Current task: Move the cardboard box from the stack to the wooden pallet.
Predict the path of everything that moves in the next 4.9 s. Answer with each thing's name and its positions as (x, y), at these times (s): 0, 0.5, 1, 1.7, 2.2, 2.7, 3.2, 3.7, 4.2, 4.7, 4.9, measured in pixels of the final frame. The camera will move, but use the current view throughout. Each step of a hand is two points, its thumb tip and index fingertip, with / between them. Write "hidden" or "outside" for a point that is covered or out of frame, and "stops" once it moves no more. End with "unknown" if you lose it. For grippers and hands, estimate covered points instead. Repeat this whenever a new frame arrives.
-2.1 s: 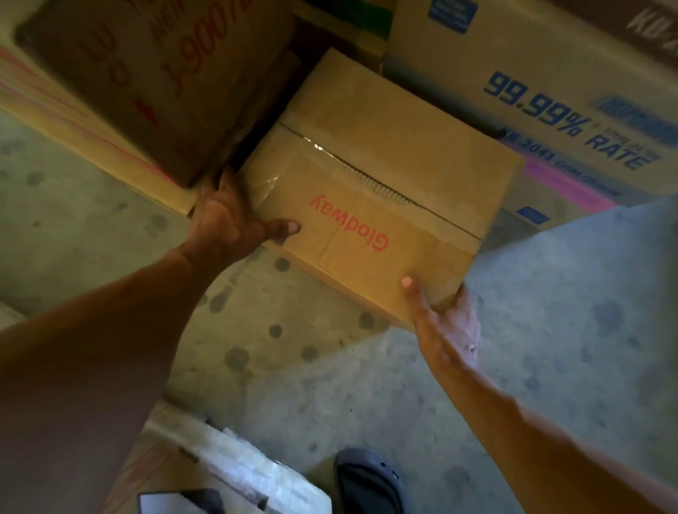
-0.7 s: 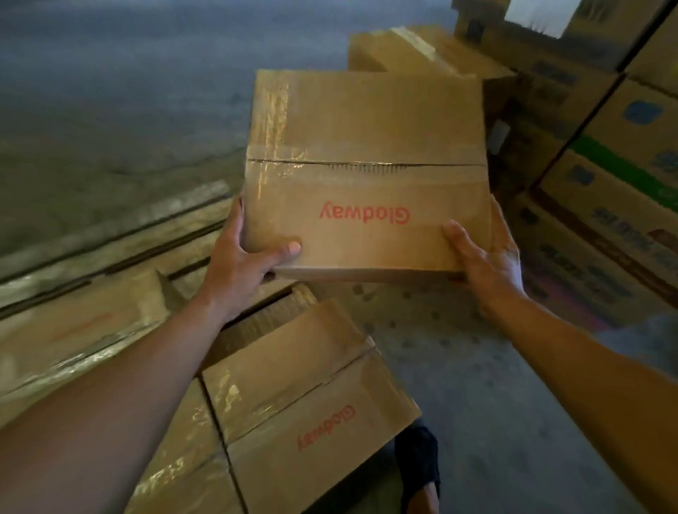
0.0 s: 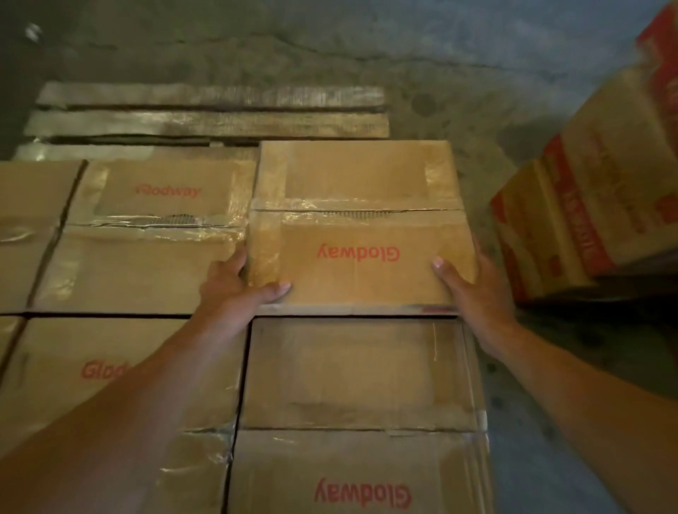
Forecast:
small cardboard box with red Glodway logo: (358, 225) (354, 241) (364, 243) stops
small Glodway cardboard box with white label: (663, 53) (663, 53) (663, 53) (663, 53) (663, 53) outside outside outside outside outside outside
left hand: (294, 285)/(260, 243) (294, 300)/(253, 251) (315, 291)/(282, 241) unknown
right hand: (433, 254)/(450, 234) (416, 271)/(439, 267) (453, 268)/(483, 263) unknown

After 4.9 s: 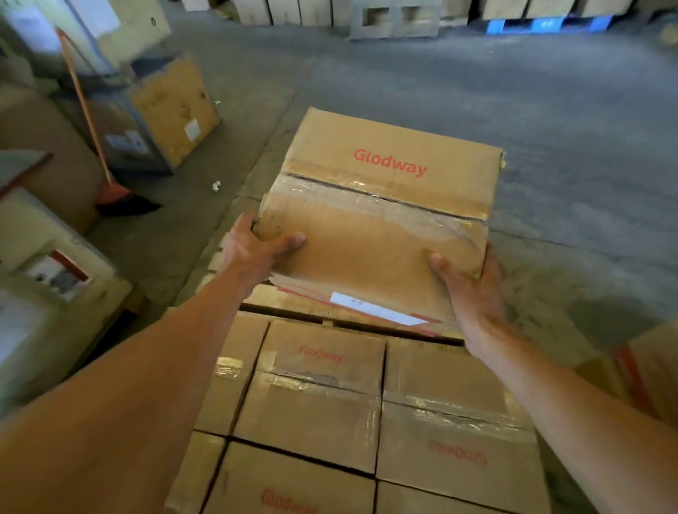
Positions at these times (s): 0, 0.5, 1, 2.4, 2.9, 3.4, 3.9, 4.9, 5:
small Glodway cardboard box with white label: (379, 217) (246, 224) (181, 219) (234, 279) (206, 280) stops
left hand: (303, 235)/(269, 219) (127, 252)/(112, 235) (68, 251)/(75, 236) (196, 296)/(187, 287) (182, 305)/(179, 287) (61, 314)/(80, 281) unknown
right hand: (433, 251)/(468, 235) (259, 256)/(316, 234) (186, 255)/(239, 236) (249, 297)/(281, 298) (249, 309)/(273, 306) (146, 349)/(213, 338) unknown

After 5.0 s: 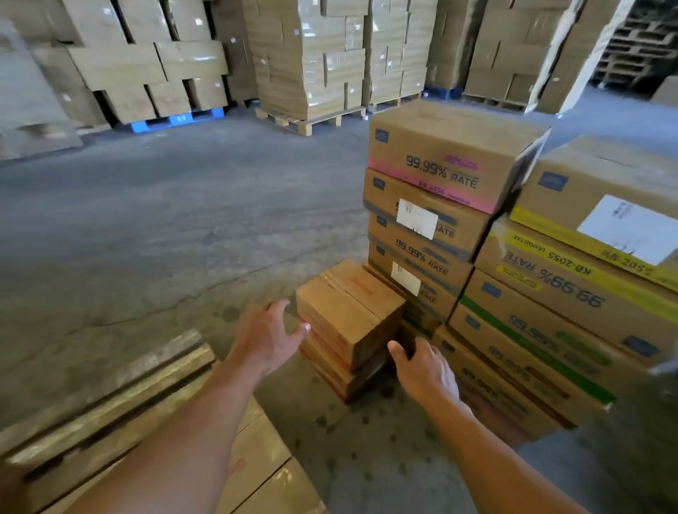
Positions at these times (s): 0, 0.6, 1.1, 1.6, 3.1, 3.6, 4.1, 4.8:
small Glodway cardboard box with red stripe: (350, 309) (350, 309) (362, 313) (358, 311) (8, 400) outside (44, 406) (91, 423)
left hand: (311, 322)/(287, 299) (313, 285)/(302, 273) (322, 296)/(306, 273) (318, 298)/(310, 290) outside outside outside outside
right hand: (394, 339)/(411, 341) (350, 319)/(377, 322) (342, 323)/(369, 335) (350, 318)/(377, 320) (65, 462)/(95, 414) outside (54, 444)/(78, 414) (99, 446)/(131, 425)

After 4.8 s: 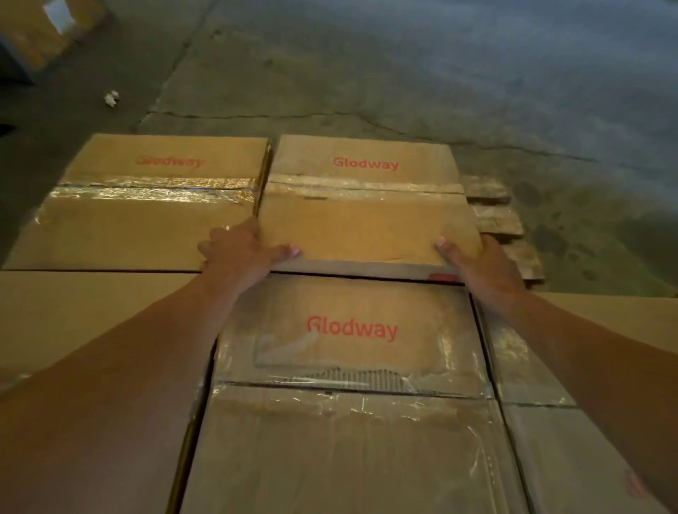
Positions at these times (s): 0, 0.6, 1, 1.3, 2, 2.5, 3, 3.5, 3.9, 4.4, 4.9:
left hand: (309, 248)/(266, 234) (319, 260)/(286, 224) unknown
right hand: (436, 236)/(461, 241) (495, 278)/(526, 267) unknown

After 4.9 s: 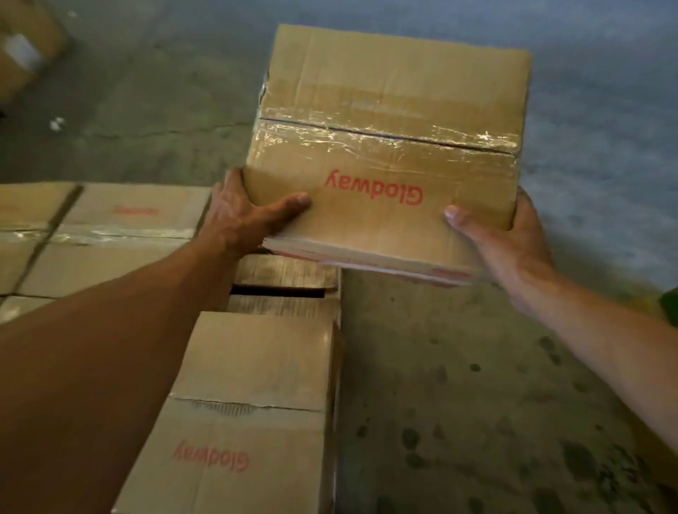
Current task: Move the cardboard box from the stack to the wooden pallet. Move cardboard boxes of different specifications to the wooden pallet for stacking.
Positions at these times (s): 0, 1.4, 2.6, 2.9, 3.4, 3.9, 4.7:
small Glodway cardboard box with shiny tape: (387, 154) (265, 243) hidden hidden hidden hidden hidden
left hand: (307, 197)/(254, 172) (203, 299)/(182, 280) unknown
right hand: (446, 209)/(489, 185) (298, 273)/(333, 265) unknown

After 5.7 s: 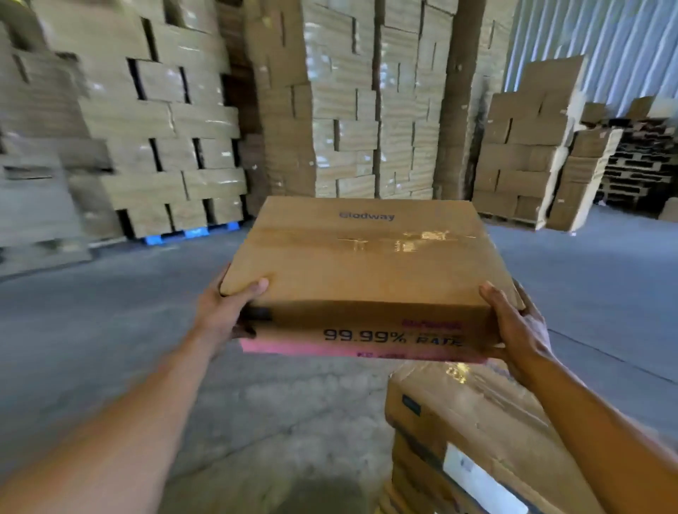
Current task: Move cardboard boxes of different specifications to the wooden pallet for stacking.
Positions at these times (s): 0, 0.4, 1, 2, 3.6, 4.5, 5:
large cardboard box with pink stripe: (366, 273) (251, 384) hidden hidden outside hidden hidden
left hand: (269, 284)/(255, 270) outside unknown
right hand: (487, 283)/(510, 273) (398, 348)/(399, 326) outside outside outside outside outside/(668, 497)

